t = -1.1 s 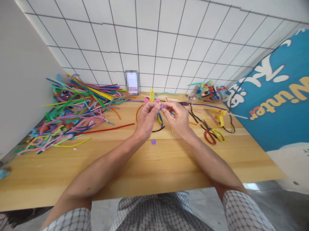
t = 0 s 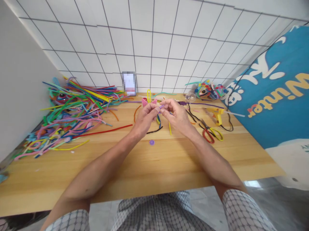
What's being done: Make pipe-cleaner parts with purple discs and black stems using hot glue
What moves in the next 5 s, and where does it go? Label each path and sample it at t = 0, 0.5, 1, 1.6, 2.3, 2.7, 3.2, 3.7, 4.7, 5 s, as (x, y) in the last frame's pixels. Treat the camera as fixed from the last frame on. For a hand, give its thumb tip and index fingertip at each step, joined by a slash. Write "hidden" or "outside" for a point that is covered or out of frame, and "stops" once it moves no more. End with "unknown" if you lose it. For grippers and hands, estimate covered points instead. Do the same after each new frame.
purple coiled pipe-cleaner disc: (160, 108) (157, 108) (160, 110) (160, 109) (156, 109) (158, 110) (158, 110) (154, 111) (159, 110) (158, 110)
left hand: (161, 108)/(158, 112) (156, 105)/(155, 110) (160, 107)/(158, 113) (160, 107)/(157, 112) (155, 104)/(154, 110) (157, 106)/(155, 112) (158, 107)/(157, 112) (152, 103)/(150, 110) (158, 108)/(158, 113) (158, 107)/(156, 113)
right hand: (160, 110)/(160, 106) (158, 110)/(156, 106) (160, 109)/(160, 110) (160, 109)/(160, 105) (159, 110)/(154, 107) (157, 110)/(157, 107) (158, 110)/(159, 105) (154, 114)/(150, 107) (160, 112)/(159, 108) (159, 111)/(158, 110)

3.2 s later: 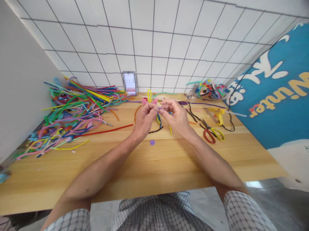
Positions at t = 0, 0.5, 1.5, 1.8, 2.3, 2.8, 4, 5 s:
purple coiled pipe-cleaner disc: (158, 110) (154, 110) (159, 110) (159, 110) (159, 109) (160, 110) (160, 108) (164, 122)
left hand: (159, 107)/(157, 112) (152, 103)/(151, 110) (158, 108)/(158, 113) (158, 107)/(156, 113) (158, 106)/(158, 111) (161, 106)/(159, 112) (160, 106)/(158, 111) (167, 123)/(161, 126)
right hand: (159, 110)/(159, 105) (155, 114)/(151, 107) (160, 111)/(159, 108) (160, 111)/(158, 110) (160, 110)/(160, 115) (160, 109)/(162, 115) (159, 109)/(162, 114) (164, 121)/(166, 118)

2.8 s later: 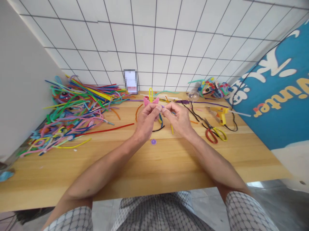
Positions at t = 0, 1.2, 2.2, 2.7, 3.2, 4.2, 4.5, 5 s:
purple coiled pipe-cleaner disc: (162, 109) (161, 108) (166, 121) (160, 138) (158, 141) (156, 143) stops
left hand: (163, 106)/(161, 111) (161, 106)/(160, 110) (168, 122)/(163, 126) (159, 137)/(159, 141) (157, 141)/(157, 144) (157, 144)/(153, 146) stops
right hand: (162, 109)/(164, 115) (161, 108)/(163, 113) (166, 121)/(168, 118) (162, 137)/(163, 134) (158, 141)/(162, 144) (157, 145)/(159, 147) (156, 143)/(160, 145) (155, 145)/(158, 149)

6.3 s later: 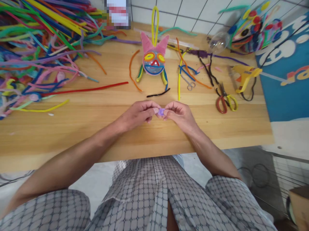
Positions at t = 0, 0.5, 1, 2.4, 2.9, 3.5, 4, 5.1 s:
purple coiled pipe-cleaner disc: (161, 112) (161, 113) (161, 112) (163, 110) (163, 111) (169, 127) (168, 126) (167, 123)
left hand: (159, 112)/(161, 113) (162, 113)/(160, 114) (162, 111)/(158, 112) (162, 112)/(158, 112) (163, 113)/(157, 114) (170, 125)/(169, 130) (168, 125)/(166, 130) (166, 123)/(163, 127)
right hand: (159, 111)/(164, 113) (160, 111)/(165, 113) (159, 113)/(164, 115) (160, 109)/(165, 113) (165, 105)/(167, 109) (168, 125)/(170, 128) (168, 126)/(169, 129) (167, 123)/(170, 128)

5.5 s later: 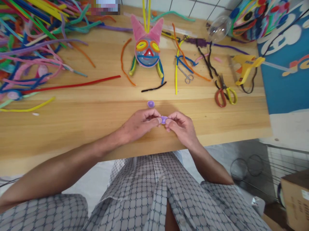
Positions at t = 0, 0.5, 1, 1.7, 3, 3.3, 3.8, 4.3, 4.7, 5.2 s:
purple coiled pipe-cleaner disc: (164, 120) (164, 122) (164, 119) (164, 121) (164, 121) (163, 117) (147, 91) (145, 88) (145, 88) (152, 100)
left hand: (162, 120)/(159, 125) (163, 122)/(161, 126) (164, 118)/(160, 124) (166, 122)/(161, 126) (163, 120)/(162, 124) (162, 117)/(160, 121) (145, 91)/(145, 97) (144, 89)/(143, 93) (144, 88)/(142, 93) (152, 101)/(151, 104)
right hand: (164, 119)/(167, 124) (162, 122)/(167, 127) (163, 121)/(166, 125) (163, 123)/(167, 128) (163, 120)/(167, 124) (167, 118)/(167, 121) (163, 135)/(163, 134) (175, 134)/(175, 134) (176, 131)/(175, 132) (163, 104)/(165, 103)

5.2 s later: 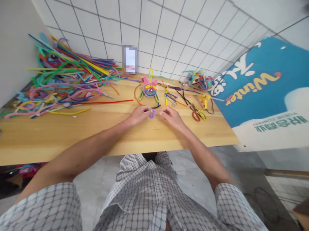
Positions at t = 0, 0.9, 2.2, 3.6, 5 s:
yellow hot glue gun: (205, 99) (205, 99) (205, 99) (203, 85) (171, 102)
right hand: (160, 113)/(161, 114) (155, 113)/(156, 116) (154, 114)/(157, 116) (202, 87)/(202, 89) (171, 107)/(173, 106)

